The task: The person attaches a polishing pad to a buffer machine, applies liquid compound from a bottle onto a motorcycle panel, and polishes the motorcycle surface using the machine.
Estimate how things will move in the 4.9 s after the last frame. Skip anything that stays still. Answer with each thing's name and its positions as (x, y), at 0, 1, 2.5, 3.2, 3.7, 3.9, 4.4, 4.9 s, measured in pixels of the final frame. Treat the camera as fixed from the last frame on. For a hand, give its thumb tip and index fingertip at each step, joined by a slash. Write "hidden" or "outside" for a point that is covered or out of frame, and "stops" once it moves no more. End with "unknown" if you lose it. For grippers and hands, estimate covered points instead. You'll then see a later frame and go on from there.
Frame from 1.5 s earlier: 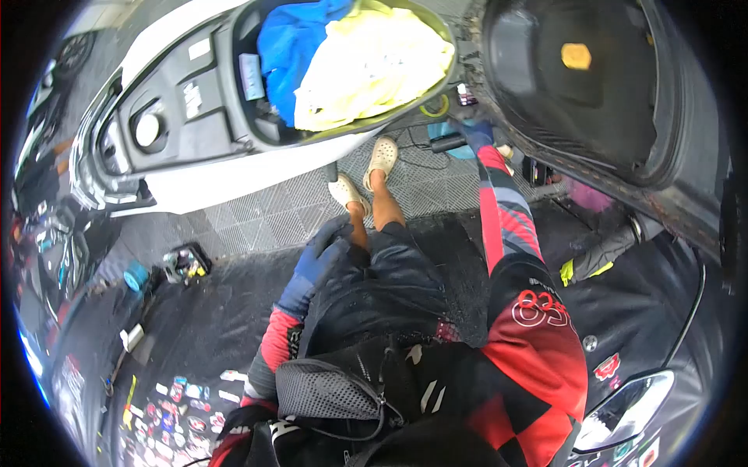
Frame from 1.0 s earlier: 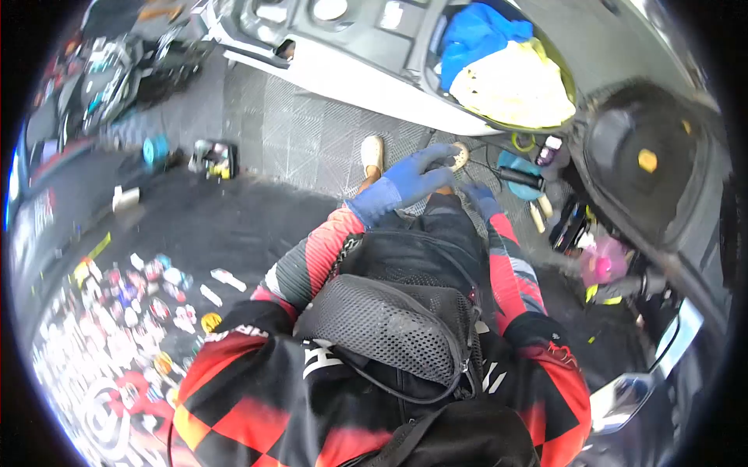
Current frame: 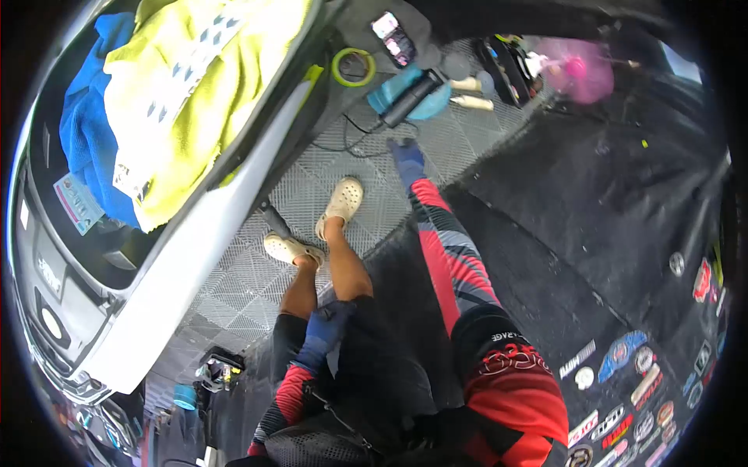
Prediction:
black electric buffer machine: (411, 98) (302, 325) (358, 331) (304, 346) (263, 397) (253, 421) (308, 338) (312, 354)
thin grey-green polishing pad: (456, 65) (327, 238) (344, 272) (333, 215) (219, 251) (181, 257) (253, 180) (246, 210)
left hand: (349, 308)/(352, 307) (298, 309)/(302, 297) (337, 298)/(362, 288) (269, 437)/(285, 416) outside outside outside outside
right hand: (386, 135)/(403, 137) (361, 371)/(347, 368) (379, 32)/(399, 17) (361, 342)/(371, 298) outside unknown

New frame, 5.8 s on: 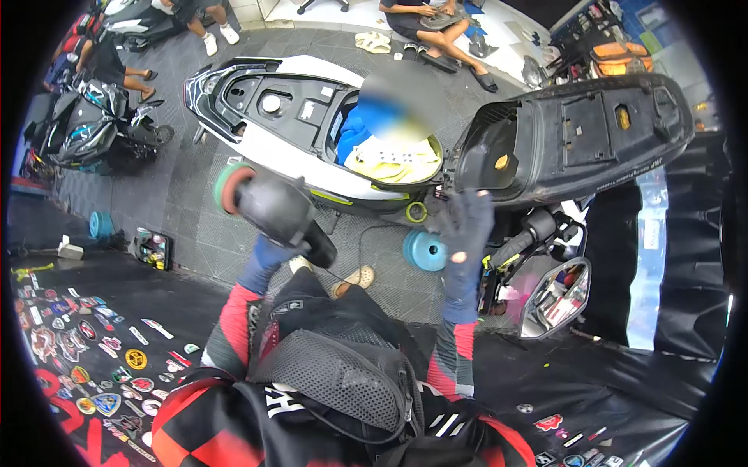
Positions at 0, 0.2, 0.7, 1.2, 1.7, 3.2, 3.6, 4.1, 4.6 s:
black electric buffer machine: (284, 216) (233, 176) (176, 124) (156, 71) (241, 155) (365, 295) (370, 277) (399, 307) (370, 307)
thick teal polishing pad: hidden hidden hidden hidden hidden (478, 289) (470, 284) (452, 300) (380, 265)
thin grey-green polishing pad: (224, 186) (164, 155) (205, 127) (242, 107) (273, 93) (440, 254) stops
left hand: (307, 244)/(299, 207) (238, 192)/(250, 136) (147, 130)/(168, 91) (140, 79)/(179, 42) (210, 174)/(251, 170) (385, 267)/(371, 247) (388, 262)/(374, 242) (406, 308)/(394, 286) (332, 325)/(357, 319)
right hand: (457, 252)/(483, 191) (491, 239)/(534, 175) (445, 239)/(521, 191) (247, 168)/(366, 136) (201, 215)/(236, 197) (457, 270)/(466, 276) (467, 277)/(470, 288) (456, 296)/(453, 288) (415, 265)/(380, 261)

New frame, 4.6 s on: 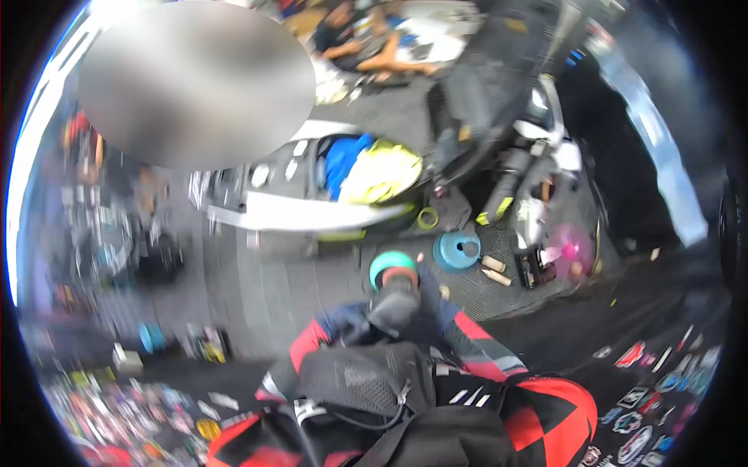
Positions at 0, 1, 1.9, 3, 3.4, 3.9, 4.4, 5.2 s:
black electric buffer machine: (394, 306) (188, 227) (204, 307) (203, 307) (204, 307) (204, 306) (243, 275) (373, 270)
thick teal polishing pad: (389, 266) (139, 261) (168, 300) (173, 295) (170, 297) (175, 284) (212, 262) (388, 229)
left hand: (363, 331)/(390, 323) (182, 295)/(168, 242) (167, 298)/(184, 276) (172, 293)/(195, 271) (170, 297)/(192, 273) (167, 277)/(203, 253) (198, 265)/(235, 245) (378, 273)/(381, 263)
right hand: (422, 254)/(391, 265) (190, 252)/(193, 241) (192, 324)/(216, 304) (192, 330)/(216, 295) (195, 332)/(215, 300) (204, 336)/(215, 297) (256, 312)/(260, 270) (453, 286)/(447, 297)

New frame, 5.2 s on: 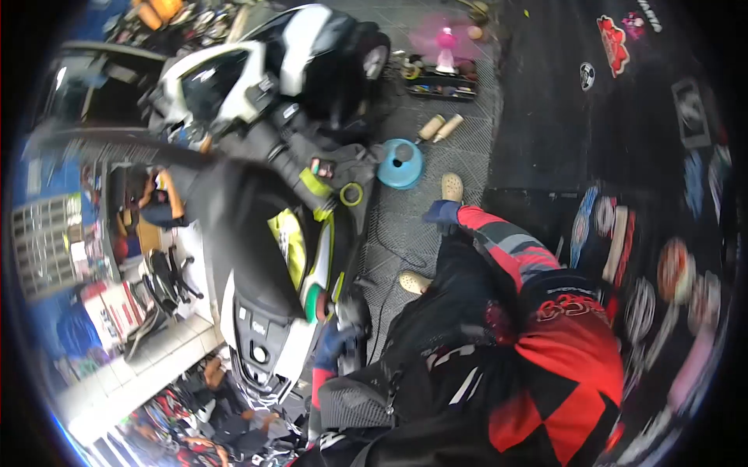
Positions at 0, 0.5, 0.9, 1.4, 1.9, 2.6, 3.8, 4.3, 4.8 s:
black electric buffer machine: (351, 325) (400, 287) (394, 259) (392, 310) (387, 397) (409, 395) (416, 396) (417, 397) (408, 389)
thick teal polishing pad: (312, 302) (366, 273) (373, 254) (366, 287) (358, 383) (386, 384) (394, 388) (395, 385) (386, 377)
cream squeeze bottle of compound: (449, 127) (449, 127) (449, 123) (448, 172) (330, 309) (262, 353) (269, 373) (280, 342) (295, 291)
left hand: (354, 324)/(350, 309) (399, 278)/(392, 280) (396, 256)/(392, 263) (382, 288)/(384, 291) (380, 385)/(388, 380) (403, 387)/(408, 381) (411, 397)/(418, 382) (412, 394)/(419, 380) (404, 387)/(406, 374)
right hand: (418, 217)/(431, 223) (442, 147)/(449, 156) (437, 124)/(446, 131) (443, 168)/(449, 180) (340, 310)/(344, 314) (273, 361)/(273, 354) (280, 379)/(271, 373) (288, 346)/(280, 339) (301, 300)/(289, 291)

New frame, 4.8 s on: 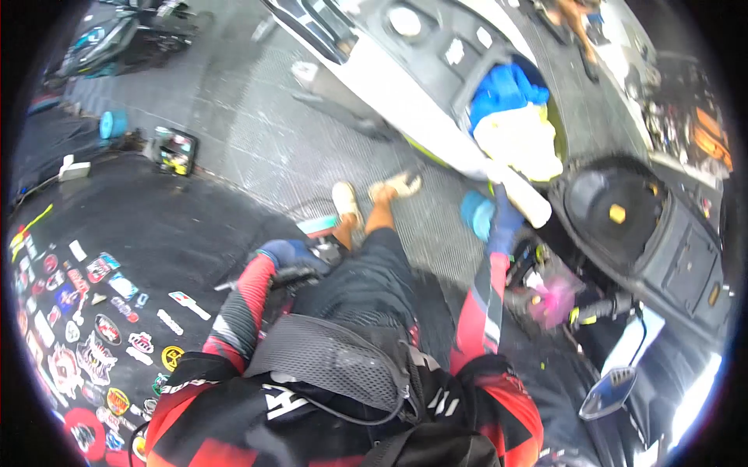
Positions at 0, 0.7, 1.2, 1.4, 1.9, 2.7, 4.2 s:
black electric buffer machine: (306, 262) (302, 218) (249, 160) (251, 153) (249, 146) (250, 137) (257, 125)
thick teal polishing pad: (317, 223) (292, 165) (255, 107) (257, 106) (257, 101) (262, 93) (273, 85)
cream squeeze bottle of compound: (517, 190) outside outside outside outside outside outside
left hand: (321, 268)/(322, 249) (319, 197)/(322, 206) (271, 134)/(278, 150) (269, 132)/(274, 149) (267, 126)/(269, 143) (270, 116)/(272, 136) (279, 109)/(281, 127)
right hand: (497, 179)/(511, 167) outside outside outside outside outside outside

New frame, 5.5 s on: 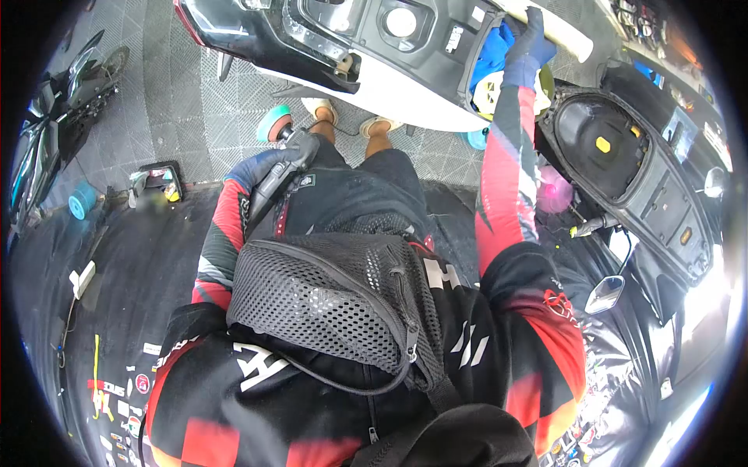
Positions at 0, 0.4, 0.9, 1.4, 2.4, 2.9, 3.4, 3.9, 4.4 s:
black electric buffer machine: (278, 173) (284, 175) (294, 193) (369, 204) (391, 217) (395, 220) (406, 208) (403, 207) (395, 221)
thick teal polishing pad: (272, 121) (276, 124) (281, 143) (352, 157) (369, 180) (369, 186) (387, 167) (383, 172) (384, 178)
cream squeeze bottle of compound: (547, 26) (522, 8) (549, 9) (566, 38) hidden hidden hidden hidden hidden
blue microfiber cloth: (491, 53) (491, 53) (491, 53) (491, 53) (513, 59) (505, 58) (489, 54) (482, 48) (507, 69)
left hand: (297, 150)/(300, 164) (302, 152)/(305, 166) (305, 165)/(308, 179) (381, 178)/(377, 183) (402, 196)/(398, 202) (402, 196)/(402, 202) (417, 187)/(413, 194) (414, 192)/(407, 189) (415, 205)/(403, 198)
right hand: (534, 10)/(529, 11) outside outside (564, 27)/(555, 26) (484, 78)/(478, 59) (474, 79)/(462, 74) (466, 92)/(465, 89) (501, 38)/(499, 27) (526, 116)/(527, 107)

